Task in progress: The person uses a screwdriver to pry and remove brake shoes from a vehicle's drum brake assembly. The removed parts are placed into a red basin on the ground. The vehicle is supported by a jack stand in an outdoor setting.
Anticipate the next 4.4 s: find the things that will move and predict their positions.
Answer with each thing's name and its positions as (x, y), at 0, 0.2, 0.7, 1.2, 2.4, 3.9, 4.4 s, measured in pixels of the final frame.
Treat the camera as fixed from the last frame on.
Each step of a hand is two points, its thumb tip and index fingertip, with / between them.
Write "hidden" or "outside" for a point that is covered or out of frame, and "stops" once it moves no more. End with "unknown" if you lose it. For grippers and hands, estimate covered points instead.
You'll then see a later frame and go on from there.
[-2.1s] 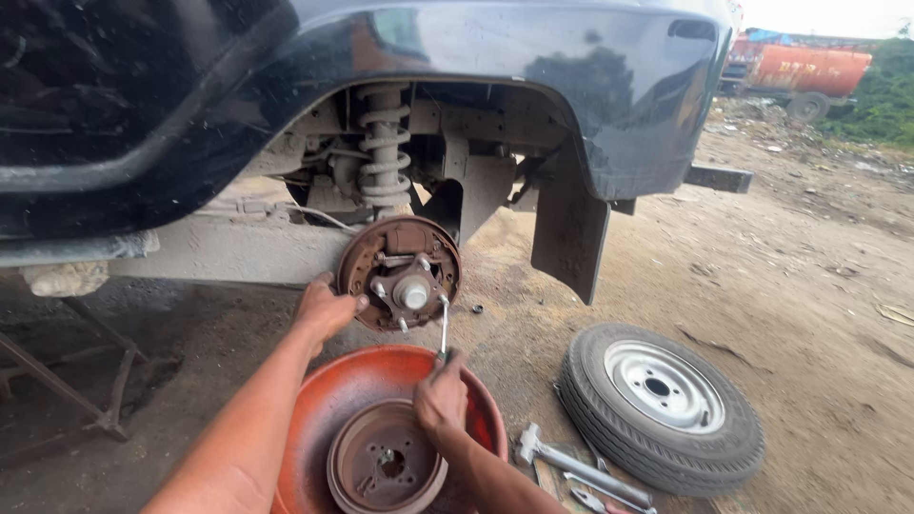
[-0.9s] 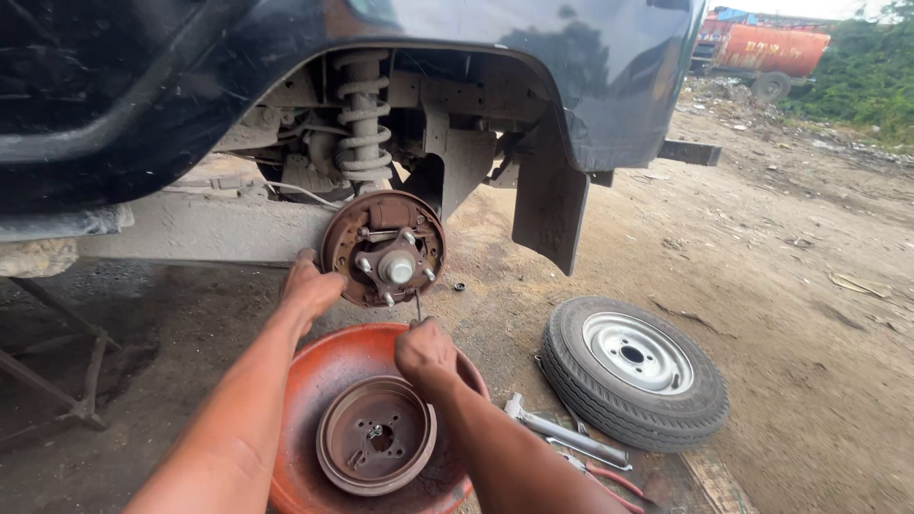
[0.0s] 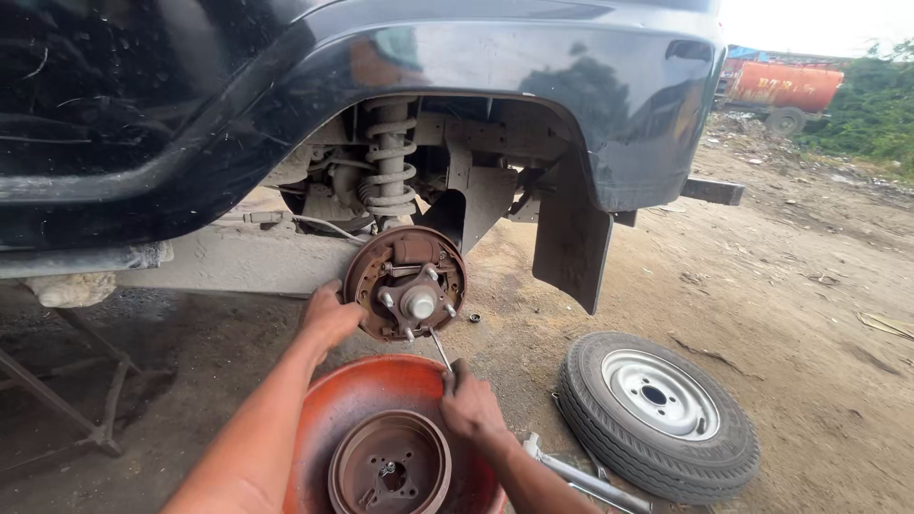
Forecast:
green-handled screwdriver: (448, 368) (436, 384) (397, 355) (414, 370) (452, 362) (409, 388) (452, 381)
left hand: (361, 320)/(333, 282) (368, 317)/(339, 283) (372, 319)/(340, 284) (372, 315)/(338, 283) (356, 333)/(345, 340) (354, 338)/(351, 348) (361, 342)/(349, 340)
right hand: (447, 376)/(453, 375) (436, 387)/(441, 381) (398, 361)/(410, 371) (413, 370)/(423, 372) (447, 365)/(464, 377) (411, 372)/(400, 383) (445, 376)/(443, 386)

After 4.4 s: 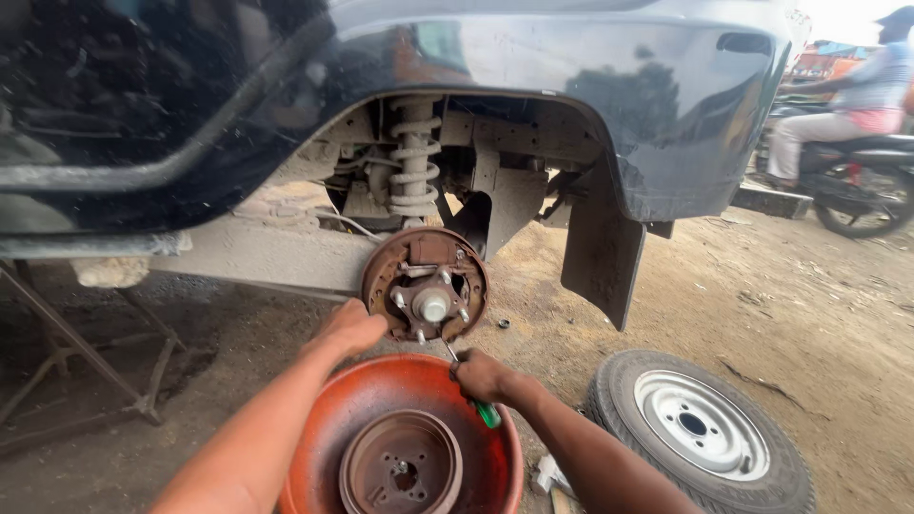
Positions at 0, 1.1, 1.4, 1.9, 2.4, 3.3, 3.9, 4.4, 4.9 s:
green-handled screwdriver: (464, 374) (495, 297) (491, 292) (495, 292) (492, 305) (452, 324) (455, 323) (452, 348) (454, 343)
left hand: (375, 328)/(365, 326) (371, 324)/(371, 329) (376, 319)/(353, 300) (361, 315)/(350, 309) (370, 320)/(354, 297) (375, 314)/(361, 302) (375, 317)/(367, 314) (379, 317)/(354, 296) (381, 315)/(380, 316)
right hand: (457, 368)/(455, 378) (471, 302)/(480, 300) (473, 305)/(483, 292) (470, 315)/(480, 306) (458, 320)/(476, 324) (426, 332)/(431, 330) (436, 334)/(442, 332) (411, 357)/(429, 346) (420, 348)/(436, 341)

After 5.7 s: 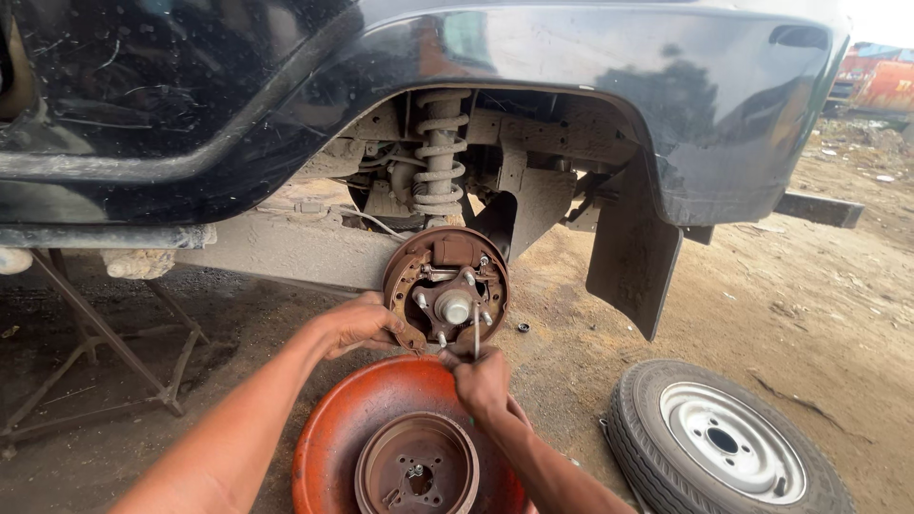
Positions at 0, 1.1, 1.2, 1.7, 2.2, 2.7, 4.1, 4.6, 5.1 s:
green-handled screwdriver: (477, 350) (434, 362) (435, 361) (430, 365) (426, 375) (434, 351) (443, 387) (445, 363) (451, 362)
left hand: (402, 327)/(397, 316) (406, 329)/(398, 314) (406, 331)/(394, 312) (400, 329)/(383, 307) (403, 327)/(401, 335) (405, 323)/(405, 326) (401, 327)/(415, 332) (399, 328)/(406, 329) (401, 335)/(412, 338)
right hand: (440, 359)/(446, 357) (434, 366)/(430, 365) (435, 360)/(436, 369) (448, 371)/(443, 359) (435, 390)/(434, 374) (440, 353)/(453, 352) (446, 394)/(447, 366) (439, 369)/(443, 354) (451, 370)/(448, 365)

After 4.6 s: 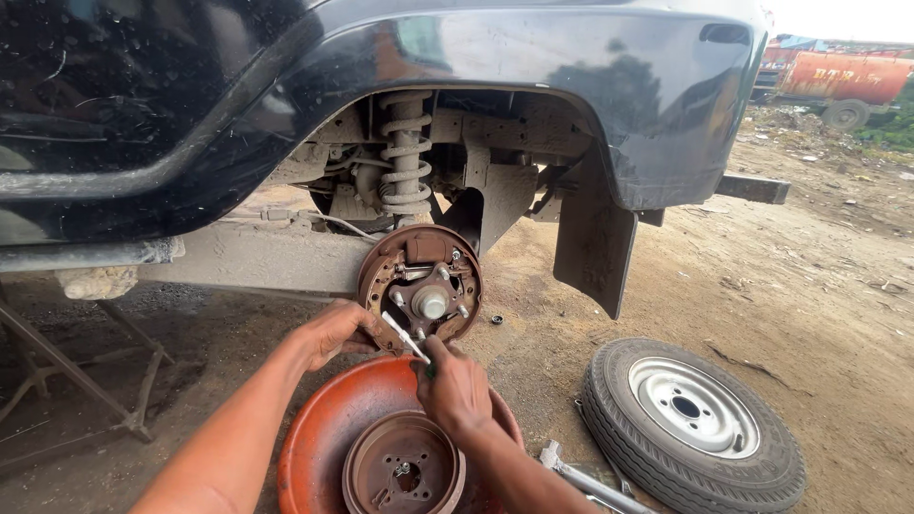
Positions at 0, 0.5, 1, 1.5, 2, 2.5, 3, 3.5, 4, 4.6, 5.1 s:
green-handled screwdriver: (424, 358) (430, 357) (429, 354) (427, 362) (479, 353) (498, 292) (493, 291) (491, 292) (475, 317) (406, 302) (399, 304)
left hand: (376, 328)/(383, 329) (379, 334)/(390, 336) (381, 332)/(393, 337) (379, 332)/(387, 336) (381, 325)/(353, 294) (378, 317)/(368, 306) (378, 316)/(355, 297) (375, 270)/(337, 266) (387, 276)/(356, 258) (373, 270)/(356, 260) (372, 271)/(361, 268)
right hand: (419, 364)/(422, 350) (430, 365)/(427, 360) (429, 365)/(424, 362) (421, 366)/(419, 361) (486, 353)/(483, 356) (476, 287)/(484, 289) (483, 300)/(484, 293) (492, 304)/(495, 297) (477, 324)/(467, 331) (409, 304)/(423, 301) (398, 317)/(407, 307)

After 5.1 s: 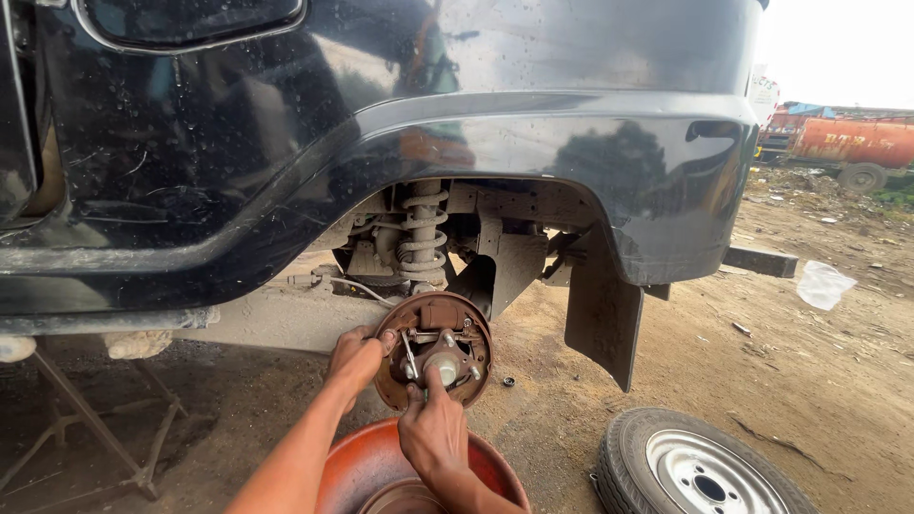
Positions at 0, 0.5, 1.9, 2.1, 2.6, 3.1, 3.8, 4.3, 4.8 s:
green-handled screwdriver: (416, 374) (396, 372) (396, 382) (395, 381) (392, 382) (395, 383) (460, 326) (452, 322) (438, 331)
rusty curved brake shoe: (386, 363) (386, 358) (385, 347) (384, 344) (379, 352) (387, 353) (388, 363) stops
left hand: (389, 338)/(379, 334) (388, 333)/(370, 329) (385, 337)/(366, 330) (384, 342)/(360, 329) (382, 332)/(359, 326) (387, 340)/(372, 338) (389, 336)/(369, 330) stops
right hand: (414, 387)/(423, 376) (385, 385)/(399, 375) (393, 395)/(386, 412) (391, 411)/(387, 414) (390, 389)/(382, 409) (388, 384)/(381, 403) (453, 332)/(465, 317) (454, 315)/(478, 317) (469, 326)/(475, 327)

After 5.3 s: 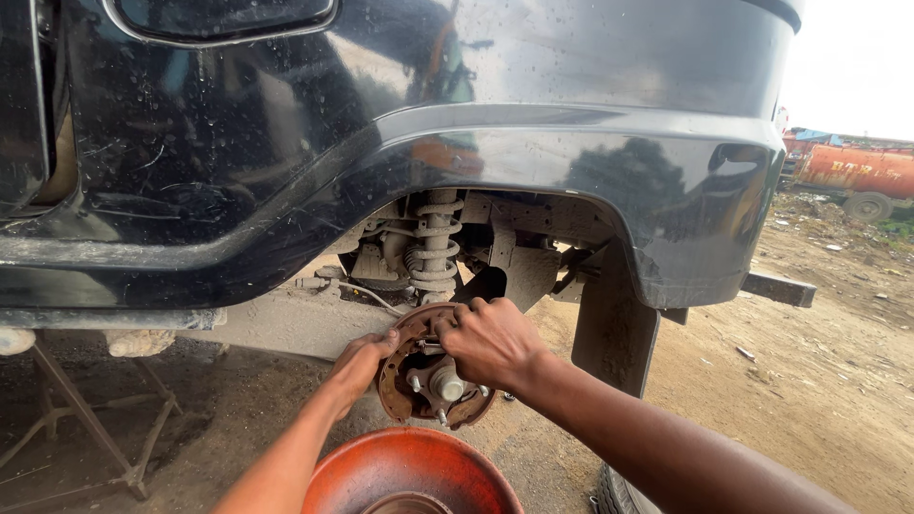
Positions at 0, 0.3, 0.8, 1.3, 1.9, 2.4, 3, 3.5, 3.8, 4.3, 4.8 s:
green-handled screwdriver: (440, 340) (439, 325) (440, 321) (410, 330) (442, 317) (441, 309) (446, 310) (444, 301) (440, 299) (433, 323) (528, 343)
left hand: (393, 339)/(384, 340) (400, 338)/(397, 342) (393, 333)/(390, 339) (395, 332)/(388, 337) (395, 337)/(387, 341) (391, 330)/(386, 334) (393, 344)/(399, 356) (389, 348)/(384, 338) (388, 340)/(391, 349) (389, 340)/(383, 339) (366, 387)/(366, 390)
right hand: (466, 339)/(453, 318) (467, 316)/(478, 331) (446, 325)/(475, 314) (449, 313)/(459, 325) (458, 312)/(484, 301) (460, 299)/(484, 291) (468, 302)/(487, 298) (472, 293)/(473, 281) (477, 282)/(473, 276) (415, 304)/(457, 303) (517, 349)/(539, 366)

